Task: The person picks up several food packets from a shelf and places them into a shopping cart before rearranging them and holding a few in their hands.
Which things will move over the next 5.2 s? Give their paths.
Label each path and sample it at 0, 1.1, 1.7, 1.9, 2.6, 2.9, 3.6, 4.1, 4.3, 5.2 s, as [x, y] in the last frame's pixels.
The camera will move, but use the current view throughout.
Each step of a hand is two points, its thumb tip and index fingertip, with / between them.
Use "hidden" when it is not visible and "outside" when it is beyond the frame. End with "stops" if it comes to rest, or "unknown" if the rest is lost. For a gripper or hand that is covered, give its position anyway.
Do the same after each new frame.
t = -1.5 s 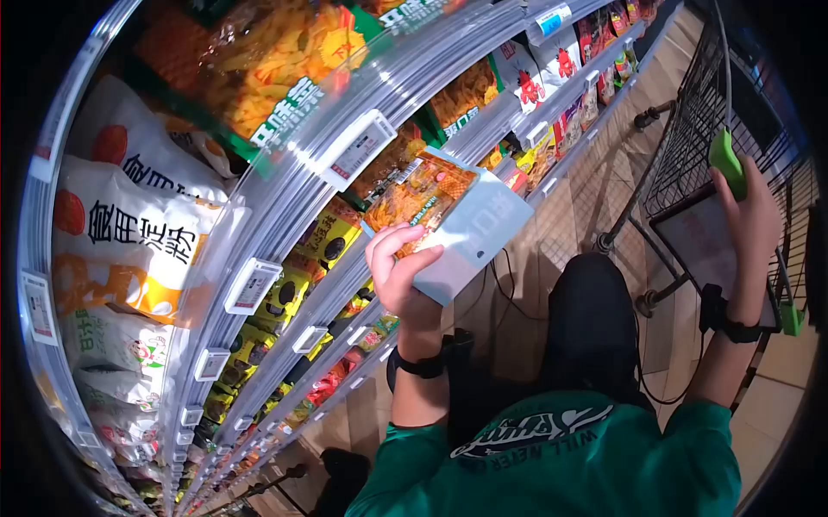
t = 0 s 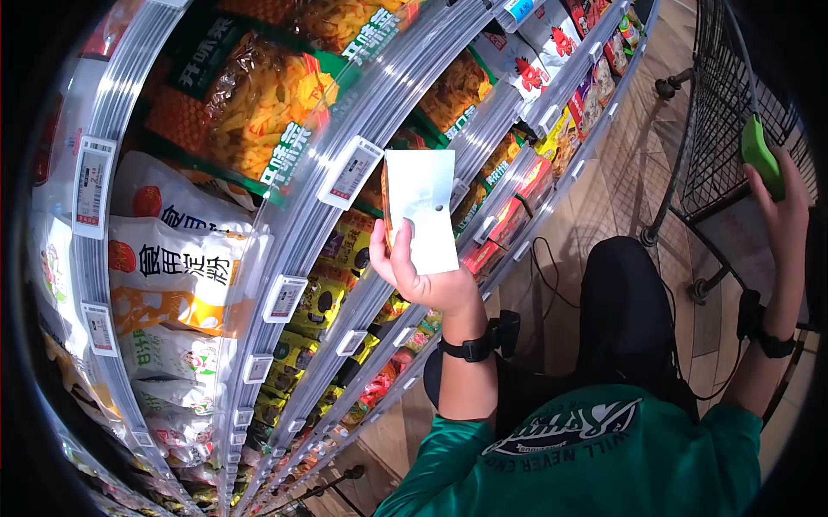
shopping cart with green corners: hidden [749, 154] [718, 139] stops
green and white pickle packet: [419, 211] [422, 210] [377, 181] [389, 167] [389, 163] stops
green and white pickle packet: [453, 93] [453, 93] [453, 93] [453, 93] [442, 102] [440, 106] [444, 110] [441, 111] [445, 106] [450, 83]
left hand: [427, 230]/[403, 220] [421, 234]/[401, 218] [368, 190]/[356, 179] [374, 194]/[359, 184] [392, 185]/[368, 174] [393, 183]/[374, 174] [387, 184]/[369, 174] [389, 187]/[359, 182] [389, 190]/[354, 182] [387, 190]/[365, 185]

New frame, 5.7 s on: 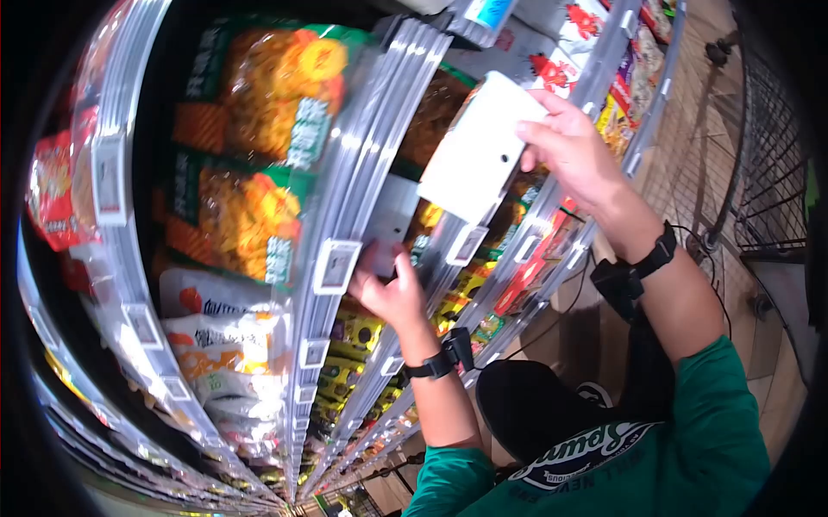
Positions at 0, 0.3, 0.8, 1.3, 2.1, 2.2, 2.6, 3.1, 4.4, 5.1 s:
green and white pickle packet: [391, 220] [386, 218] [383, 218] [382, 218] hidden hidden hidden hidden [408, 255] [469, 328]
green and white pickle packet: [481, 147] [477, 142] [469, 142] [469, 143] [453, 132] stops
left hand: [396, 248]/[377, 245] [394, 248]/[378, 244] [393, 246]/[377, 244] [394, 246]/[376, 243] [370, 254]/[356, 247] [364, 247]/[349, 240] [342, 224]/[329, 222] [364, 238]/[349, 229] [418, 275]/[393, 253] [436, 334]/[407, 333]
right hand: [519, 124]/[506, 106] [517, 116]/[498, 96] [509, 114]/[489, 96] [511, 104]/[493, 93] [456, 199]/[433, 165] [455, 191]/[434, 159] [449, 186]/[431, 159] [446, 205]/[427, 172] [445, 232]/[418, 169] [469, 277]/[412, 233]

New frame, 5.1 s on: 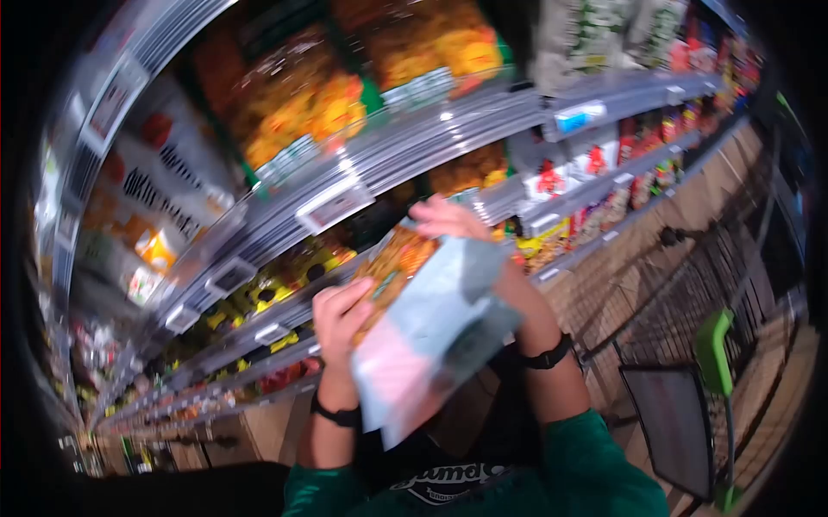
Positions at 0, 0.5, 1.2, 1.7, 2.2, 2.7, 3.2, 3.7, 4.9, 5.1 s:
green and white pickle packet: [424, 323] [588, 294] hidden hidden hidden hidden hidden hidden hidden hidden
stack of green pickle packets: hidden hidden hidden hidden hidden hidden [389, 208] [398, 212] [358, 262] [363, 298]
left hand: [385, 317]/[368, 303] [554, 414]/[538, 305] [358, 224]/[355, 214] [342, 163]/[333, 150] [309, 162]/[319, 146] [320, 165]/[329, 144] [338, 163]/[330, 134] [350, 178]/[346, 150] [314, 285]/[342, 257] [327, 321]/[361, 283]
right hand: [438, 283]/[425, 222] [589, 418]/[608, 302] unknown

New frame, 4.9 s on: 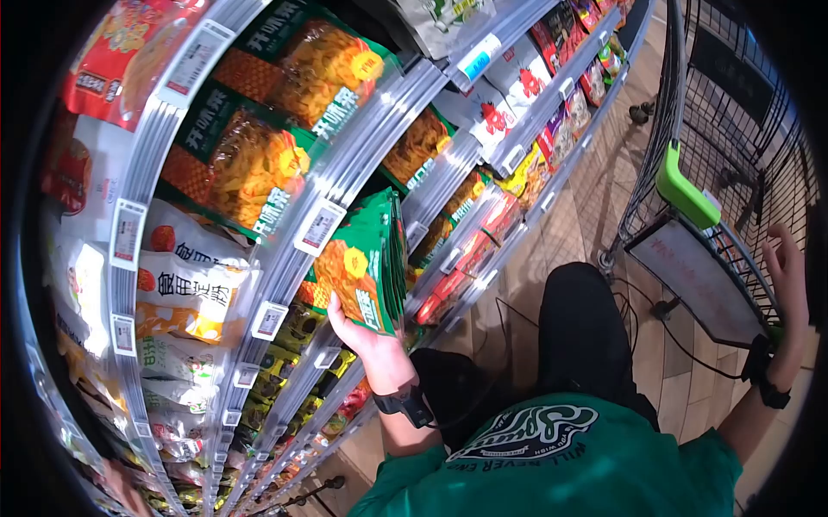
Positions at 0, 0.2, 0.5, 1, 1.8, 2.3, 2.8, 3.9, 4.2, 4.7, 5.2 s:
stack of green pickle packets: [362, 262] [374, 290] [377, 325] [448, 298] hidden hidden hidden hidden hidden [725, 203] [725, 203]
green pickle packet with orange pattern: hidden hidden hidden hidden hidden hidden hidden hidden [363, 197] [370, 261] [698, 64]
left hand: [335, 295]/[349, 265] [355, 317]/[370, 277] [388, 332]/[414, 295] [466, 314]/[519, 262] unknown
right hand: [770, 244]/[774, 237] [768, 243]/[771, 232] [761, 237]/[770, 230] [791, 233]/[792, 221] unknown

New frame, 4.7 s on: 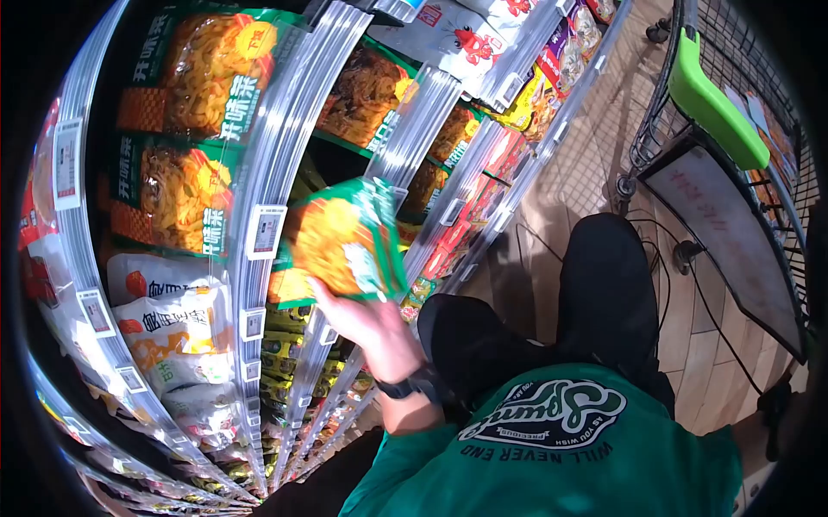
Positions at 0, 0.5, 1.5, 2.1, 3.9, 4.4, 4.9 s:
green pickle packet with orange pattern: [339, 246] hidden [776, 186] stops
bunch of green and white pickle packets: hidden hidden hidden hidden [371, 105] [391, 147] [635, 14]

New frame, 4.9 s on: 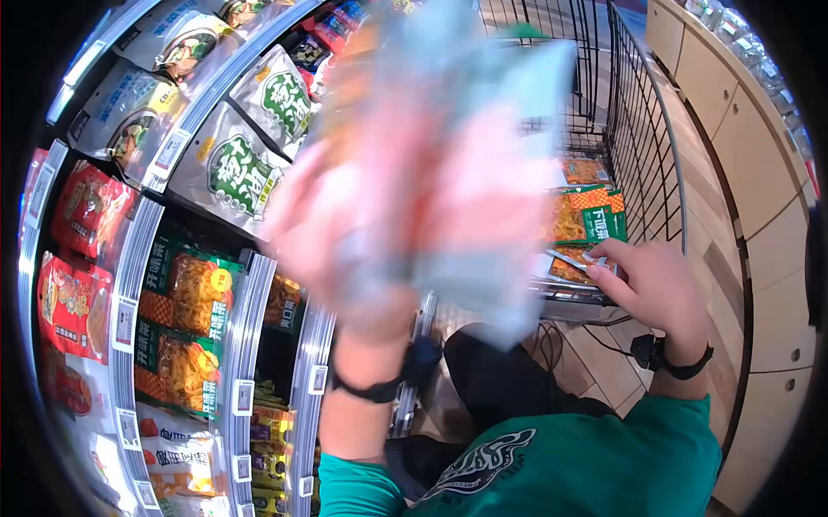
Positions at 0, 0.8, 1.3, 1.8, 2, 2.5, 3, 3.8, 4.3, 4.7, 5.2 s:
shopping cart with green corners: [602, 162] [495, 238] [511, 221] [505, 213] [506, 212] [489, 202] [471, 242] [515, 117] [514, 145] [518, 147] [540, 85]
bunch of green and white pickle packets: [433, 174] [508, 195] stops
fanned bunch of green pickle packets: hidden [283, 299] [283, 299] [285, 299] [284, 309] [297, 354] [316, 411] [383, 130] [515, 277] stops
left hand: [391, 211]/[340, 178] [264, 320]/[249, 318] [247, 320]/[227, 312] [239, 315]/[238, 310] [262, 328]/[256, 328] [297, 386]/[278, 391] [280, 431]/[266, 427] [320, 19]/outside [499, 280]/[484, 292] [484, 294]/[469, 301] [479, 308]/[465, 310]
right hand: [597, 272]/[608, 262] [575, 268]/[577, 262] [596, 273]/[594, 258] [591, 270]/[594, 256] [591, 269]/[593, 255] [582, 268]/[584, 258] [543, 257]/[548, 257] [568, 264]/[594, 269] [575, 324]/[594, 323] [567, 335]/[588, 332] [650, 286]/[656, 295]

